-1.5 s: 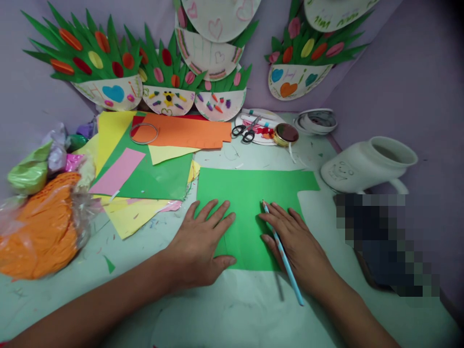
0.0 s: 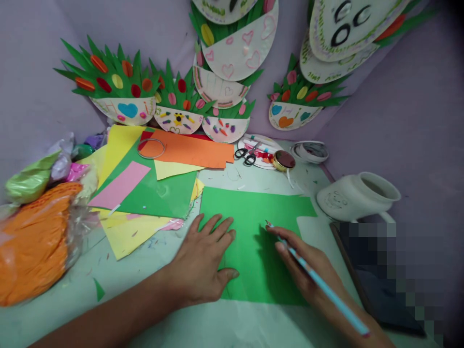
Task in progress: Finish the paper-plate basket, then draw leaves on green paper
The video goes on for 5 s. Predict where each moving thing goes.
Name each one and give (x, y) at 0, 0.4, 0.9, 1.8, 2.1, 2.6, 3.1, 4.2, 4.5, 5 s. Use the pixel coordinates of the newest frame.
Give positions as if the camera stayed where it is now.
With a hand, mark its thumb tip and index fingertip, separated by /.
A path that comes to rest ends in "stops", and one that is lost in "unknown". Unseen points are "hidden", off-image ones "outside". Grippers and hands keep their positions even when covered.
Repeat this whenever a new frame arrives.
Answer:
light blue pencil: (313, 275) (280, 204) (281, 211) (280, 213) (279, 213) (280, 215) (282, 225) (290, 246) (291, 253) (294, 267)
right hand: (277, 245)/(268, 232) (249, 195)/(245, 203) (247, 207)/(240, 217) (245, 210)/(239, 212) (245, 209)/(239, 214) (245, 211)/(240, 218) (247, 219)/(242, 223) (251, 236)/(245, 241) (251, 241)/(244, 245) (252, 253)/(244, 256)

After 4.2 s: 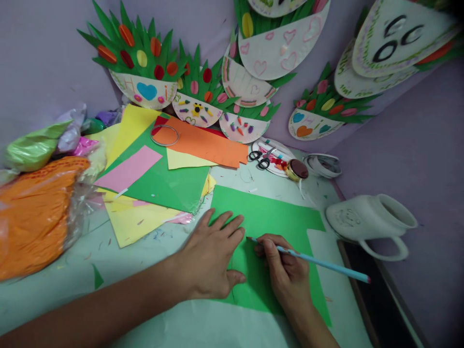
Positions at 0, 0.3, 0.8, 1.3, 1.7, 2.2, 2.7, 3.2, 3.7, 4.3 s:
light blue pencil: (308, 258) (310, 266) (312, 282) (315, 296) (315, 296) (316, 297) (318, 315) (321, 343) outside (317, 346)
right hand: (265, 242)/(257, 246) (265, 247)/(256, 250) (265, 260)/(256, 262) (265, 269)/(254, 271) (265, 270)/(255, 272) (265, 271)/(256, 275) (265, 287)/(255, 290) (263, 306)/(253, 308) (263, 311)/(251, 313) (259, 318)/(248, 324)

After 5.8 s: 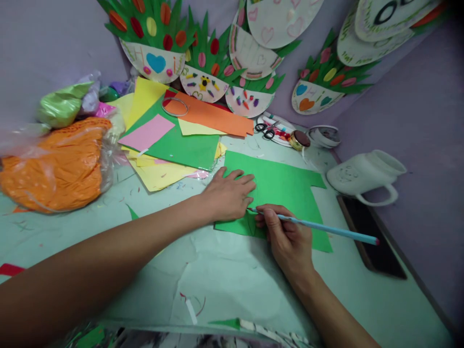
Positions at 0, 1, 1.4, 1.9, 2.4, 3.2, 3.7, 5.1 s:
light blue pencil: (312, 224) (315, 229) (319, 238) (323, 240) (346, 250) (285, 221) (311, 186) (297, 176)
left hand: (251, 199)/(254, 190) (250, 198)/(254, 191) (251, 199)/(254, 190) (251, 199)/(254, 191) (251, 200)/(254, 190) (256, 223)/(256, 186) (254, 219)/(256, 186) (254, 219)/(256, 186)
right hand: (265, 210)/(255, 212) (266, 216)/(256, 222) (268, 225)/(258, 231) (272, 230)/(262, 246) (288, 219)/(278, 214) (269, 212)/(263, 206) (263, 199)/(257, 202) (258, 191)/(255, 197)

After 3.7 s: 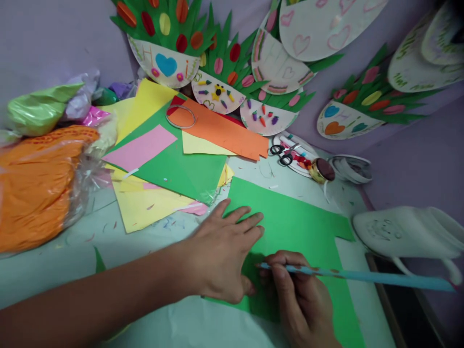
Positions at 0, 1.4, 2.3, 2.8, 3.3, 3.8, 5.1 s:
light blue pencil: (352, 275) (329, 249) (318, 231) (316, 226) (311, 203) (313, 204) (336, 204)
left hand: (258, 290)/(265, 235) (257, 290)/(265, 234) (266, 307)/(264, 299) (252, 307)/(256, 290) (252, 296)/(255, 287) (267, 275)/(264, 254) (265, 277)/(265, 255)
right hand: (274, 265)/(265, 268) (269, 251)/(263, 258) (270, 236)/(265, 243) (269, 231)/(264, 238) (270, 212)/(267, 217) (270, 210)/(267, 214) (286, 198)/(281, 204)

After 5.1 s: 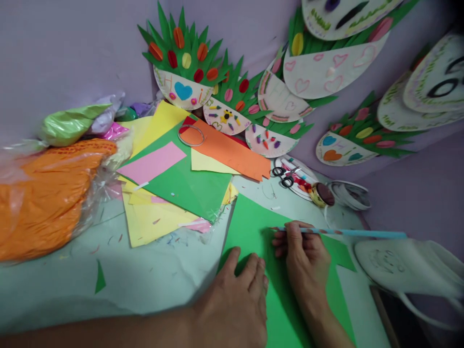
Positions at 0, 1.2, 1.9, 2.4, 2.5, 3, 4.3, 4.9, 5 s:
light blue pencil: (339, 232) (306, 331) (306, 332) (306, 332) (308, 329) (307, 331) (309, 334) stops
green paper leaf cutout: hidden hidden (241, 277) (239, 273) (236, 265) (224, 293) (246, 293) stops
left hand: (268, 306)/(268, 281) (277, 291)/(251, 265) (273, 261)/(259, 231) (265, 255)/(264, 235) (256, 250)/(255, 226) (253, 250)/(252, 243) (219, 287)/(256, 270) (236, 304)/(254, 268) (241, 304)/(254, 266)
right hand: (290, 221)/(285, 227) (299, 305)/(292, 281) (305, 308)/(296, 282) (303, 308)/(296, 283) (302, 307)/(295, 283) (297, 302)/(292, 281) stops

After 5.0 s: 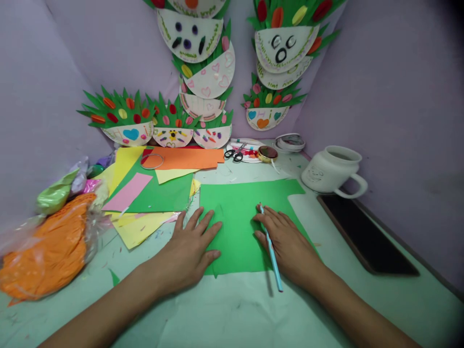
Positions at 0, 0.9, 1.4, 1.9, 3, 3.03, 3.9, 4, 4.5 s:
light blue pencil: (270, 247) (244, 280) (235, 279) (268, 255) (265, 260) (265, 260) (265, 259) (265, 260) (258, 291)
green paper leaf cutout: (217, 241) (207, 248) (205, 256) (207, 257) (217, 256) (217, 256) (214, 251) stops
left hand: (216, 250)/(222, 225) (209, 231)/(219, 215) (212, 232)/(218, 218) (216, 234)/(219, 218) (221, 233)/(223, 216) (222, 234)/(223, 216) (221, 234)/(223, 217) (221, 234)/(223, 217) (210, 231)/(222, 219)
right hand: (257, 232)/(253, 223) (225, 278)/(221, 251) (217, 274)/(211, 252) (245, 245)/(241, 229) (246, 245)/(241, 234) (246, 245)/(241, 235) (246, 246)/(241, 234) (246, 245)/(241, 235) (237, 266)/(223, 270)

